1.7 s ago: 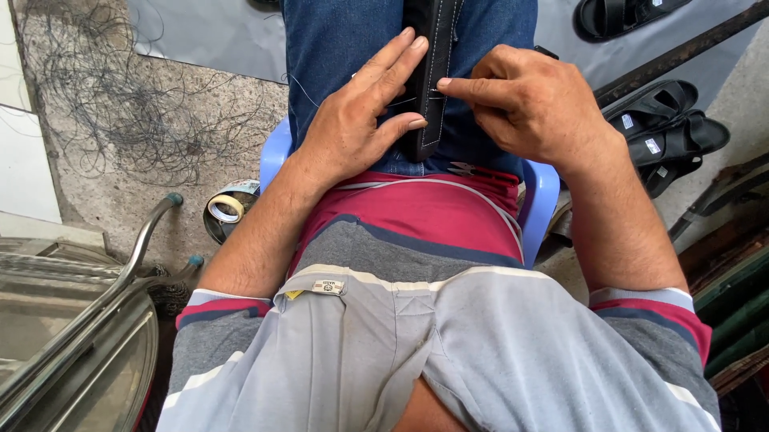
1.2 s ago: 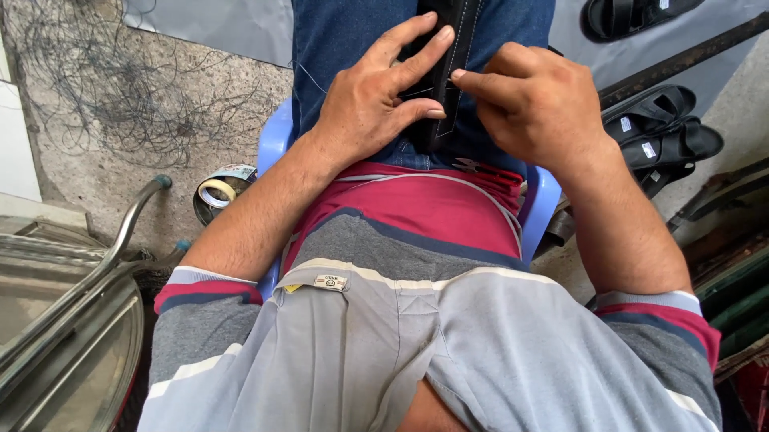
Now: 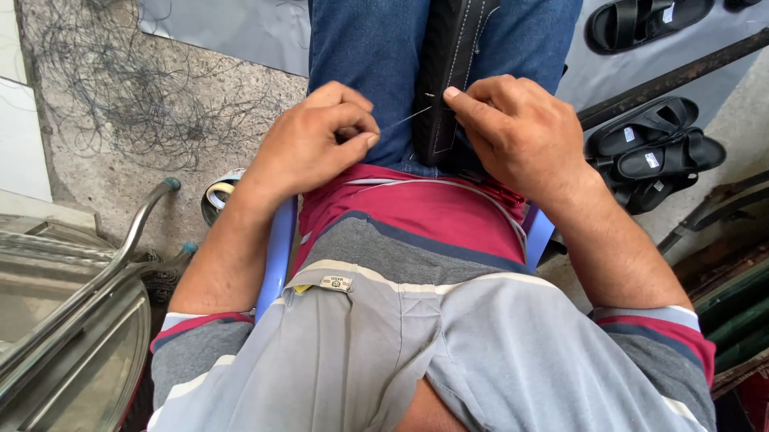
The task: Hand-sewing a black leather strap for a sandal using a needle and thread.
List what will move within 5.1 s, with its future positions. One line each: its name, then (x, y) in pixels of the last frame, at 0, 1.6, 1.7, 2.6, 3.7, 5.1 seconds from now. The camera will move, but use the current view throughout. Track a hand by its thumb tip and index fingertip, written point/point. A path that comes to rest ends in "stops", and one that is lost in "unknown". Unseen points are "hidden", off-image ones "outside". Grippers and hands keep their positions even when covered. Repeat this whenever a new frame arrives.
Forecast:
sewing awl with metal needle: (442, 97) (518, 111) (488, 128) hidden (501, 109) (468, 95)
thin white sewing thread: (405, 119) (466, 104) (454, 113) (470, 126) (464, 96) (435, 99)
left hand: (373, 137)/(377, 132) (452, 103)/(456, 94) (444, 105)/(448, 98) (446, 134)/(449, 127) (431, 112)/(445, 69) (459, 123)/(467, 36)
right hand: (464, 106)/(450, 92) (482, 96)/(479, 92) (454, 131)/(459, 138) (763, 123)/(721, 124) (481, 91)/(478, 86) (498, 111)/(472, 88)

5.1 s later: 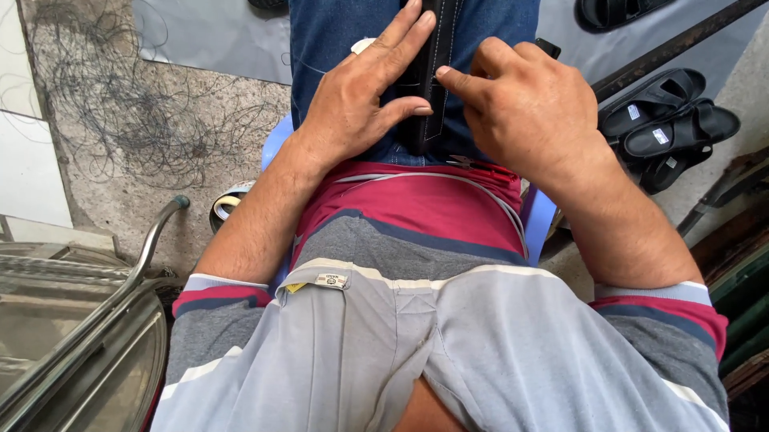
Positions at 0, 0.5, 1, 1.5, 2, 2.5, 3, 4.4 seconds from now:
black sandal with white stitching: (430, 58) (433, 61) (435, 58) (432, 55) (434, 56) (433, 53) (432, 52) (427, 23)
sewing awl with metal needle: (440, 80) (434, 78) (434, 75) (427, 73) (431, 74) (429, 74) hidden (501, 90)
thin white sewing thread: (408, 85) (408, 85) (408, 85) (404, 95) (410, 84) (408, 71) (446, 78) (446, 93)
left hand: (435, 110)/(428, 20) (434, 107)/(427, 23) (417, 93)/(403, 30) (405, 99)/(409, 91) (399, 100)/(403, 31) (398, 84)/(395, 19) (405, 90)/(449, 35) (435, 113)/(434, 98)
right hand: (471, 94)/(443, 72) (461, 78)/(436, 76) (453, 75)/(446, 71) (455, 78)/(435, 57) (464, 82)/(439, 47) (462, 83)/(438, 49) (513, 95)/(466, 55) (462, 103)/(467, 113)

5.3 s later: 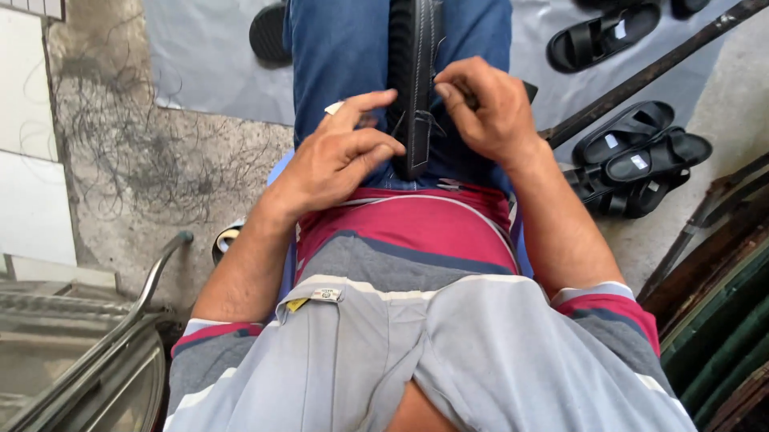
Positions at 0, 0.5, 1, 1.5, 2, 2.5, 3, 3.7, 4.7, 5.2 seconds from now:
sewing awl with metal needle: (464, 92) (461, 114) (463, 116) (464, 102) (427, 104) (427, 103) (423, 103) (410, 98) (502, 81) (488, 103)
thin white sewing thread: (423, 118) (386, 109) (419, 109) (381, 112) (398, 112) (398, 112) (398, 112) (390, 120) (463, 120) (443, 98)
left hand: (388, 149)/(404, 151) (375, 128)/(394, 129) (410, 146)/(398, 83) (321, 91)/(321, 115) (411, 128)/(408, 61) (411, 127)/(407, 65) (420, 125)/(412, 65) (360, 138)/(359, 136) (403, 113)/(430, 68) (429, 103)/(431, 93)
right hand: (443, 85)/(444, 80) (443, 113)/(446, 108) (437, 110)/(436, 102) (458, 115)/(444, 80) (455, 107)/(426, 96) (460, 107)/(425, 95) (444, 103)/(423, 96) (439, 103)/(416, 91) (535, 91)/(501, 62) (452, 105)/(449, 85)

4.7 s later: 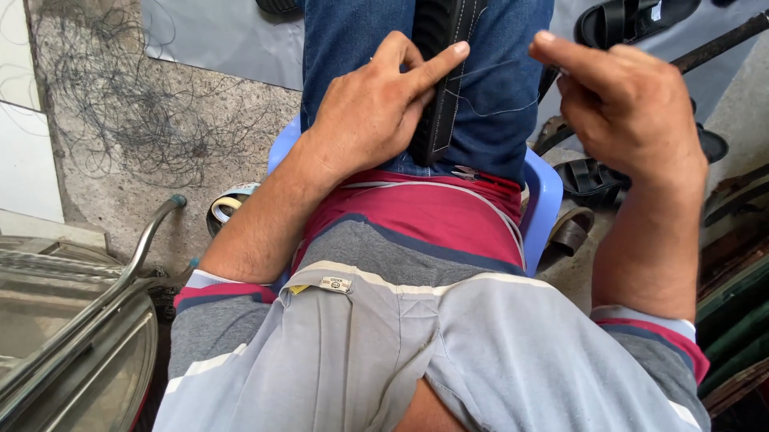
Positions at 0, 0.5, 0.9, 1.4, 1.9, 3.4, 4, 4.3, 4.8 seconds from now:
sewing awl with metal needle: (538, 64) (521, 89) (471, 97) (475, 95) (479, 92) (456, 76) (454, 76) (455, 76) (449, 70)
thin white sewing thread: (490, 106) (470, 79) (447, 101) (467, 99) (435, 98) (425, 84) (425, 84) (425, 84) (433, 84)
left hand: (425, 93)/(461, 44) (456, 85)/(459, 73) (435, 114)/(437, 109) (401, 117)/(424, 69) (390, 119)/(404, 138) (438, 102)/(442, 23) (447, 101)/(448, 23) (450, 103)/(452, 25) (426, 91)/(425, 77)
right hand: (574, 78)/(541, 43) (480, 88)/(478, 64) (462, 112)/(468, 109) (525, 79)/(528, 38) (453, 74)/(455, 66) (496, 85)/(458, 67) (482, 89)/(458, 66) (482, 78)/(459, 72) (472, 74)/(461, 64)

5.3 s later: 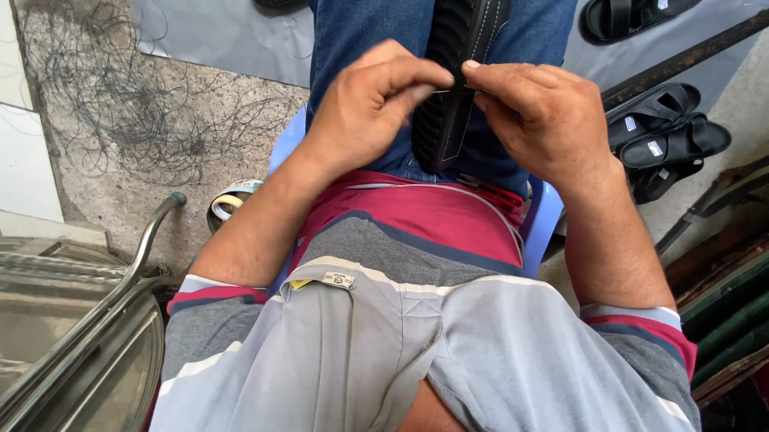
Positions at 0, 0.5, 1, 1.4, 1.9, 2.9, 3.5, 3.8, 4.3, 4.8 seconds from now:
sewing awl with metal needle: (464, 85) (467, 84) (535, 76) (539, 96) (507, 114) (507, 97) (515, 105) (465, 82) stops
thin white sewing thread: (442, 91) (479, 94) (515, 96) (483, 77) (458, 107) (462, 79) (439, 85) (397, 88) (329, 79) (329, 79)
left hand: (432, 88)/(449, 80) (421, 102)/(474, 32) (487, 114)/(497, 64) (472, 81)/(478, 73) (447, 120)/(448, 115) (414, 162)/(447, 160) (392, 105)/(409, 86) (341, 38)/(334, 1) (446, 102)/(454, 37) (444, 102)/(455, 35)
right hand: (483, 92)/(470, 71) (495, 101)/(474, 64) (570, 96)/(548, 52) (502, 81)/(492, 78) (471, 121)/(475, 122) (490, 78)/(482, 68) (484, 116)/(486, 67) (501, 96)/(472, 74) (509, 89)/(471, 71) (511, 88)/(470, 69)

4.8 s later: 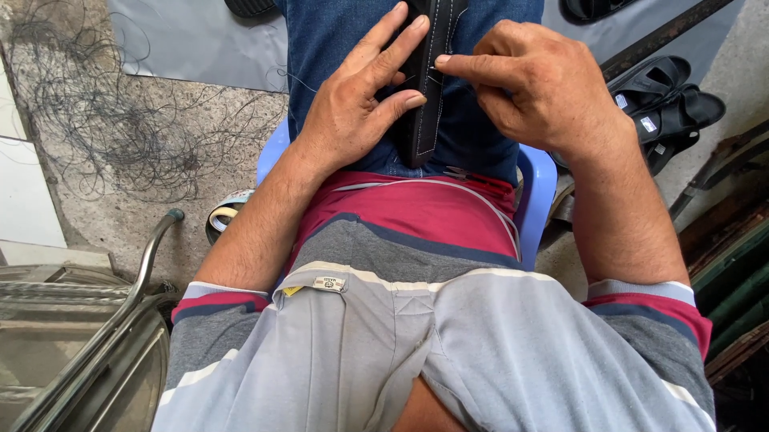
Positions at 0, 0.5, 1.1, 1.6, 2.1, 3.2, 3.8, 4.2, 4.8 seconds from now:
sewing awl with metal needle: (437, 68) (440, 70) (441, 63) (445, 71) hidden (446, 66) (442, 68) (441, 68) (509, 62)
thin white sewing thread: (300, 82) (300, 82) (300, 82) (300, 82) (300, 82) (300, 82) (418, 80) (443, 80) (478, 80)
left hand: (419, 96)/(420, 27) (435, 96)/(429, 30) (440, 95)/(436, 22) (449, 108)/(433, 22) (440, 96)/(436, 26) (429, 93)/(402, 13) (414, 94)/(423, 86) (396, 84)/(443, 10) (460, 73)/(460, 61)
right hand: (484, 75)/(441, 60) (474, 78)/(444, 58) (468, 58)/(445, 55) (469, 67)/(444, 60) (481, 74)/(446, 62) (462, 67)/(453, 53) (458, 74)/(444, 51) (465, 77)/(445, 45) (537, 80)/(517, 38)

